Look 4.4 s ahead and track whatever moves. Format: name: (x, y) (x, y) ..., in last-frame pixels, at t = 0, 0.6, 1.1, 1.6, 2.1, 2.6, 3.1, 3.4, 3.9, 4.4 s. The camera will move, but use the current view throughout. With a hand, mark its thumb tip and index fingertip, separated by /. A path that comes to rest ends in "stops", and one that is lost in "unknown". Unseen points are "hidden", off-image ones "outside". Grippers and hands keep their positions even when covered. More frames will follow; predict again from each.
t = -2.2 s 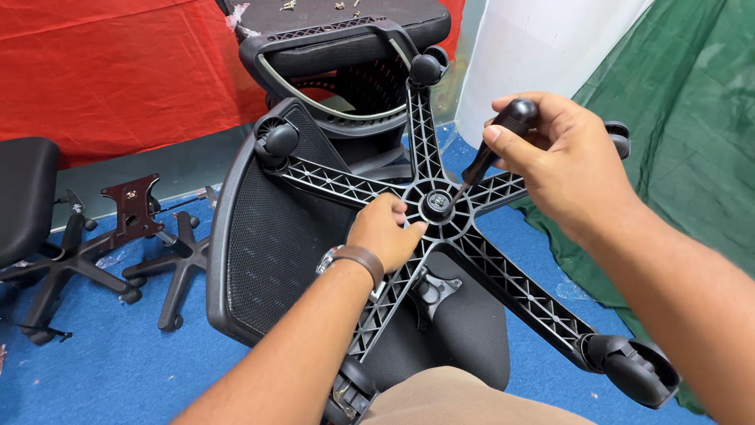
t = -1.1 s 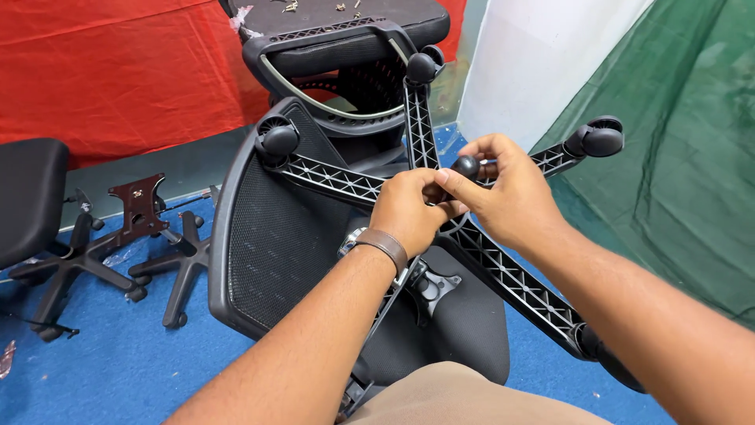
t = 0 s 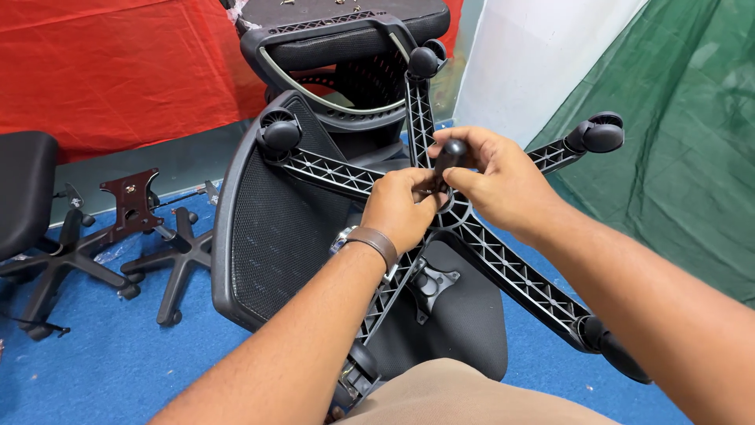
black-handled screwdriver: (447, 164) (433, 169) (438, 172) (442, 173) (440, 173) (433, 176) (434, 172) (438, 178) (431, 177) (438, 176)
left hand: (449, 194)/(449, 176) (443, 201)/(429, 191) (441, 203)/(429, 194) (438, 202)/(432, 182) (437, 204)/(435, 184) (434, 205)/(431, 192) (436, 200)/(430, 186) stops
right hand: (439, 174)/(434, 143) (426, 181)/(445, 154) (416, 183)/(428, 165) (427, 183)/(427, 159) (421, 185)/(424, 161) (426, 192)/(417, 158) (427, 184)/(424, 153) (421, 189)/(427, 159) (422, 193)/(426, 173) (422, 190)/(425, 173)

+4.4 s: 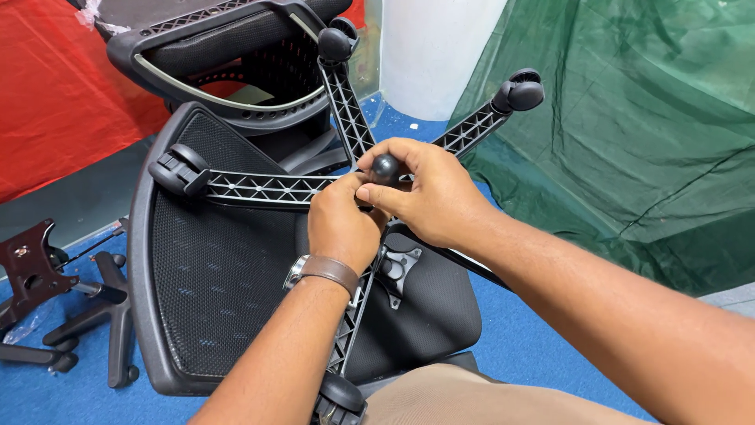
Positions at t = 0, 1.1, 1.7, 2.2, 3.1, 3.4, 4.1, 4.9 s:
black-handled screwdriver: (382, 175) (383, 171) (383, 175) (381, 178) (386, 168) (385, 170) (400, 160) (370, 141)
left hand: (387, 204)/(376, 182) (386, 202)/(371, 194) (384, 203)/(371, 183) (383, 204)/(369, 194) (385, 204)/(374, 190) (396, 201)/(389, 180) (373, 287)/(341, 284) (386, 286)/(359, 293)
right hand: (367, 196)/(367, 175) (363, 191)/(376, 166) (367, 195)/(369, 177) (356, 195)/(379, 169) (358, 176)/(369, 115) (370, 186)/(382, 158) (395, 165)/(395, 134) (363, 142)/(359, 106)

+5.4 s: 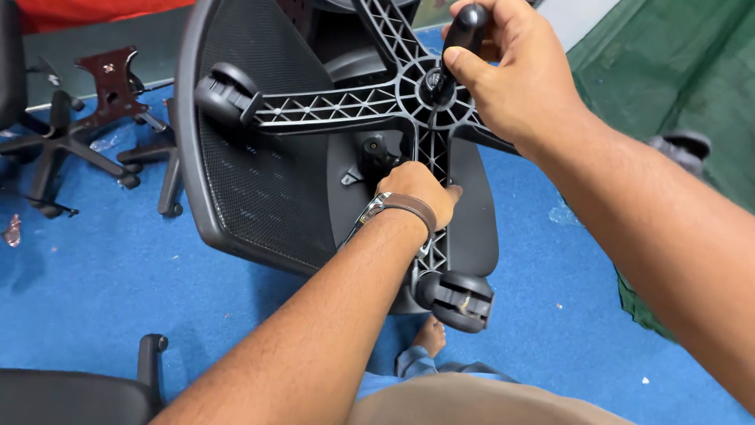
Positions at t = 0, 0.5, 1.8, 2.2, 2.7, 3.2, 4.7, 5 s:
black-handled screwdriver: (458, 47) (461, 74) (484, 80) (502, 94) (490, 87) (494, 89) (479, 89) (493, 83)
black office chair with five-star wheeled base: (434, 92) (435, 103) (449, 106) stops
left hand: (459, 193)/(429, 194) (494, 205)/(456, 215) (482, 111)/(478, 83) (487, 132)/(477, 107) (491, 123)/(483, 100) (489, 124)/(477, 103) stops
right hand: (447, 56)/(457, 16) (452, 83)/(452, 46) (486, 92)/(480, 47) (481, 97)/(508, 71) (482, 96)/(498, 70) (477, 96)/(494, 76) (478, 105)/(484, 66) (481, 98)/(488, 63)

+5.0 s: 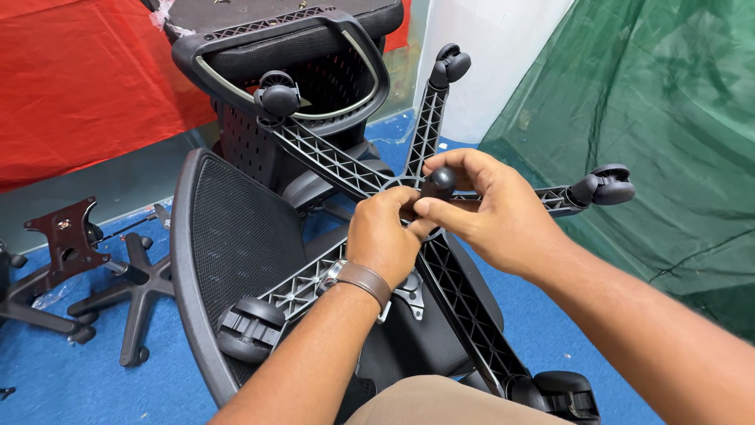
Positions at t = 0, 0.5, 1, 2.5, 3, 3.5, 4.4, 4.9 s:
black-handled screwdriver: (436, 188) (424, 196) (417, 196) (425, 190) (435, 192) (430, 193) (445, 184) (460, 172)
left hand: (436, 218)/(424, 203) (423, 221)/(411, 202) (426, 223)/(411, 203) (438, 214)/(430, 191) (436, 220)/(428, 207) (431, 217)/(423, 197) (380, 272)/(346, 268) (395, 290)/(382, 281)
right hand: (427, 206)/(429, 174) (414, 209)/(420, 177) (414, 213)/(420, 191) (426, 204)/(419, 171) (432, 204)/(424, 173) (424, 205)/(420, 171) (441, 192)/(435, 164) (457, 173)/(455, 139)

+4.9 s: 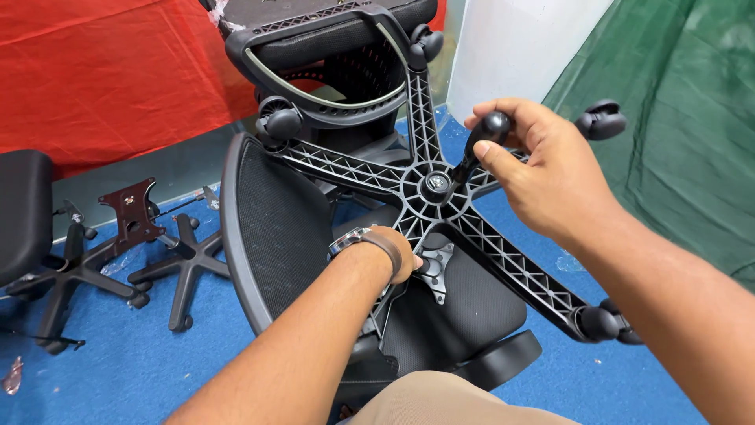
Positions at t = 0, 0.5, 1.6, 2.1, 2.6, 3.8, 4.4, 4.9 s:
black-handled screwdriver: (479, 146) (465, 160) (458, 165) (458, 163) (469, 168) (463, 165) (455, 164) (452, 166)
left hand: (414, 265)/(402, 259) (442, 257)/(406, 261) (452, 199)/(430, 173) (462, 188)/(450, 161) (463, 197)/(461, 173) (461, 194)/(450, 179) (462, 188)/(456, 166) (458, 192)/(455, 168)
right hand: (476, 147)/(475, 115) (461, 163)/(455, 137) (458, 172)/(451, 147) (446, 175)/(448, 145) (455, 178)/(465, 152) (446, 173)/(462, 153) (452, 177)/(451, 144) (445, 185)/(463, 142)

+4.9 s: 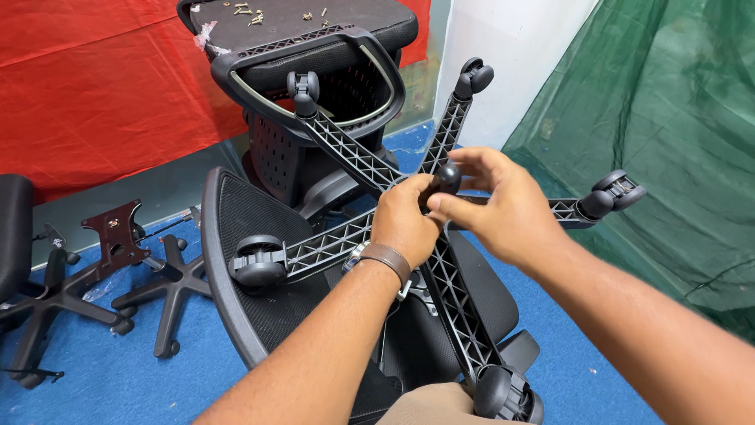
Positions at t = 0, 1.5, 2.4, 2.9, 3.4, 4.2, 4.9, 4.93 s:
black-handled screwdriver: (441, 185) (441, 185) (454, 173) (451, 176) (455, 174) (454, 180) stops
right hand: (434, 205)/(451, 162) (514, 337)/(489, 259) (440, 188)/(445, 161) (445, 189)/(447, 163) (446, 186)/(446, 159) (439, 191)/(446, 172) (440, 190)/(437, 162) (439, 190)/(441, 165)

